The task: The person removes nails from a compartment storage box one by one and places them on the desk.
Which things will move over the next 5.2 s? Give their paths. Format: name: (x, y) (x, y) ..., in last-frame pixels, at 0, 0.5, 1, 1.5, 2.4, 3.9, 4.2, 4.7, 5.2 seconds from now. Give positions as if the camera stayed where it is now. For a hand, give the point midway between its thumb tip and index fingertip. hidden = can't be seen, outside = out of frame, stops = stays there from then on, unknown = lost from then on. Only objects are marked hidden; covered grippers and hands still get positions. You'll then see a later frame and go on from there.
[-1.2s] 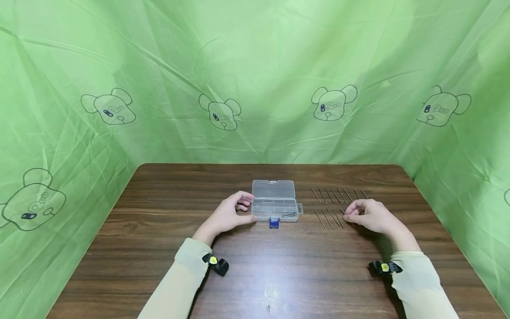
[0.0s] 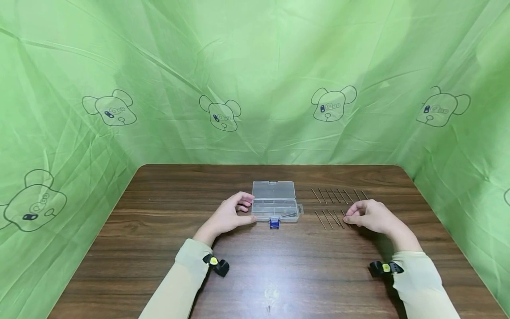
thin metal nail: hidden hidden hidden hidden hidden (281, 213) (281, 212) (297, 195) (333, 189)
right hand: (347, 221) (345, 212) (323, 208) (296, 208) (282, 216) (285, 219) (285, 218) (299, 199) (337, 193)

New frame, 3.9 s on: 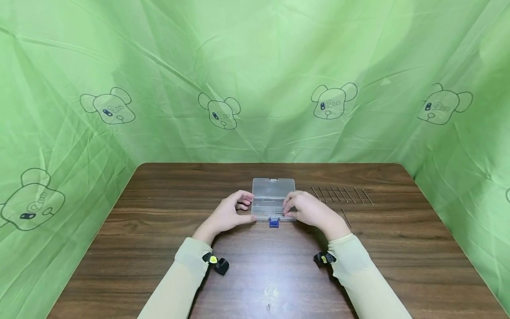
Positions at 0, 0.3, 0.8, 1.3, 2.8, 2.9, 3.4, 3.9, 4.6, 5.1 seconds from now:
thin metal nail: (280, 212) (280, 211) (297, 194) (334, 187) (352, 215) stops
right hand: (285, 218) (284, 216) (299, 197) (338, 192) (354, 220) (354, 219) (354, 221) (345, 210) (304, 203) (289, 212)

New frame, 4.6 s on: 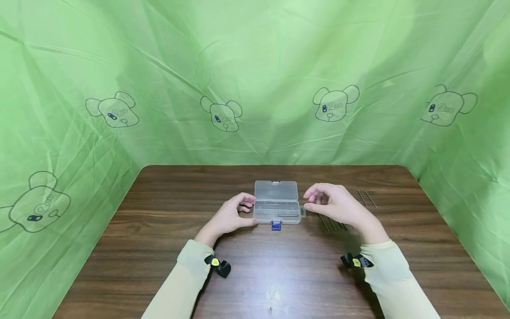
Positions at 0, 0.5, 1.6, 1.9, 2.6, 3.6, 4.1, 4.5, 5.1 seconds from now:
thin metal nail: (288, 215) (288, 215) (285, 217) (286, 217) (285, 218) (295, 197) (341, 186) (357, 203) (363, 215)
right hand: (306, 205) (291, 215) (285, 220) (286, 221) (286, 220) (297, 201) (343, 191) (359, 208) (365, 216)

